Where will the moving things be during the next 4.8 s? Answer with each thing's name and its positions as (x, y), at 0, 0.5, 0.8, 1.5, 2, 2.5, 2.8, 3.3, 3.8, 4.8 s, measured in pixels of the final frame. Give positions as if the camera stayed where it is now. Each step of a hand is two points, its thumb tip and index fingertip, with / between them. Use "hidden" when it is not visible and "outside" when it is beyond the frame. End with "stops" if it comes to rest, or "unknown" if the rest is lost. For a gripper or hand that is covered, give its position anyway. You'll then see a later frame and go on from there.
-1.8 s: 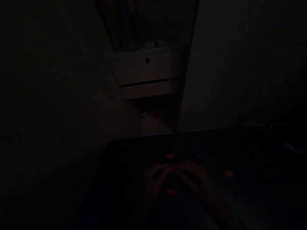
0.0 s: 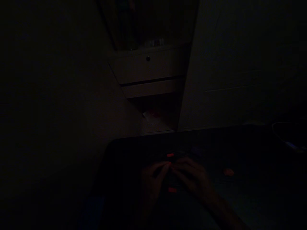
left hand: (167, 165)/(170, 164) (165, 164)/(168, 165) (167, 167)/(170, 165) (169, 169)/(172, 169) (169, 170)/(169, 169) (170, 170)/(172, 170) (168, 169)/(172, 171) (169, 168)/(170, 166) (169, 166)/(170, 168) (169, 167)/(170, 169)

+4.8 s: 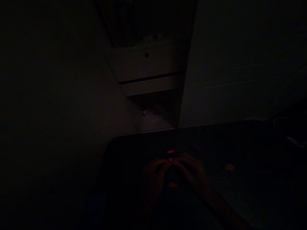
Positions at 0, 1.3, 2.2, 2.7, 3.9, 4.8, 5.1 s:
left hand: (169, 162)/(170, 164) (168, 165)/(169, 167) (171, 167)/(171, 171) (170, 165)/(171, 169) (170, 161)/(171, 165) (170, 164)/(170, 168) (169, 164)/(170, 168)
right hand: (175, 162)/(171, 163) (171, 174)/(168, 157) (173, 173)/(169, 163) (173, 173)/(168, 161) (177, 169)/(171, 165) (177, 168)/(171, 164) (179, 171)/(172, 165)

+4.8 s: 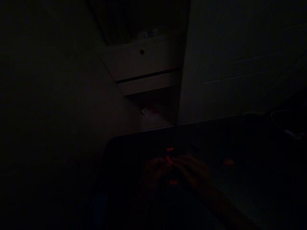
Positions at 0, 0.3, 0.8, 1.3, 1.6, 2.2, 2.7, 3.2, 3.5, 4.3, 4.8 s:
small orange clay stick: (169, 160) (169, 159) (170, 159) (170, 158) (170, 159) (173, 161) (174, 162) (174, 163) (174, 165) (172, 161) (174, 158)
left hand: (170, 162)/(171, 166) (169, 162)/(170, 166) (170, 164)/(171, 169) (169, 162)/(170, 163) (170, 162)/(170, 159) (173, 162)/(173, 160) (173, 163)/(174, 164) (173, 163)/(174, 164) (173, 163)/(174, 166) (176, 166)/(173, 156) (170, 163)/(169, 153)
right hand: (178, 166)/(171, 161) (180, 168)/(172, 163) (180, 170)/(171, 163) (179, 168)/(172, 163) (178, 166)/(173, 161) (179, 164)/(171, 160) (180, 165)/(171, 161) (181, 166)/(172, 163) (181, 166)/(171, 165) (177, 160)/(174, 160) (179, 160)/(173, 158)

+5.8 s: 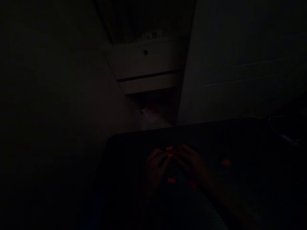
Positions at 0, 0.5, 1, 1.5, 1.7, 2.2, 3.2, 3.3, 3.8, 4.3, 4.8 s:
small orange clay stick: (171, 155) (171, 156) (172, 161) (172, 170) (172, 172) stops
small orange clay lump: (192, 185) (192, 185) (192, 185) hidden hidden hidden hidden hidden hidden (192, 183) (178, 190)
left hand: (168, 158)/(171, 154) (168, 157)/(171, 155) (164, 157)/(167, 154) (166, 179)/(168, 175) (166, 182)/(169, 178) (166, 183)/(168, 177) (167, 172)/(171, 173) (166, 172)/(171, 174) (163, 171)/(166, 167) (160, 167)/(163, 165) (170, 194)/(170, 184)
right hand: (174, 156)/(170, 154) (175, 157)/(171, 155) (176, 163)/(173, 161) (178, 172)/(174, 169) (178, 174)/(172, 171) (177, 174)/(173, 172) (176, 174)/(173, 171) (176, 175)/(173, 172) (178, 172)/(174, 168) (195, 185)/(187, 179) (185, 200)/(177, 188)

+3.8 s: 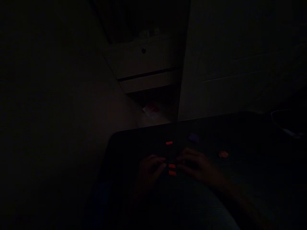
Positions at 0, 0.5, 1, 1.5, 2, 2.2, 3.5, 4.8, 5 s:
small orange clay lump: hidden (191, 175) (177, 180) hidden hidden hidden (163, 191) (157, 193) (157, 194)
left hand: (164, 165)/(166, 161) (161, 161)/(164, 160) (171, 185)/(171, 176) (166, 203)/(166, 197) (161, 199)/(163, 199) (161, 199)/(162, 192) (158, 195)/(162, 189) (154, 193)/(159, 193) (154, 194)/(159, 192)
right hand: (178, 165)/(174, 162) (194, 177)/(187, 172) (184, 189)/(176, 179) (171, 216)/(161, 206) (165, 210)/(158, 202) (165, 199)/(159, 192) (165, 193)/(163, 185) (162, 193)/(160, 194) (163, 192)/(160, 191)

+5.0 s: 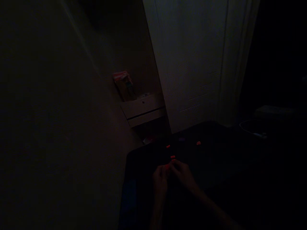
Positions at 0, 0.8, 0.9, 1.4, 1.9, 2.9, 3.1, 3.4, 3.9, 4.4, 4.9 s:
left hand: (165, 165)/(169, 170) (169, 166)/(170, 165) (169, 166)/(170, 164) (168, 165)/(169, 163) (168, 165)/(169, 162) (167, 165)/(169, 161) (167, 165)/(169, 161) (167, 165)/(169, 161) (168, 166)/(169, 162) (166, 162)/(168, 162) (164, 164)/(167, 164)
right hand: (170, 164)/(169, 167) (172, 167)/(167, 166) (172, 167)/(167, 166) (171, 165)/(169, 165) (170, 161)/(169, 166) (171, 166)/(169, 169) (170, 167)/(168, 169) (170, 168)/(169, 171) (171, 167)/(169, 170) (169, 168)/(167, 170) (169, 167)/(172, 174)

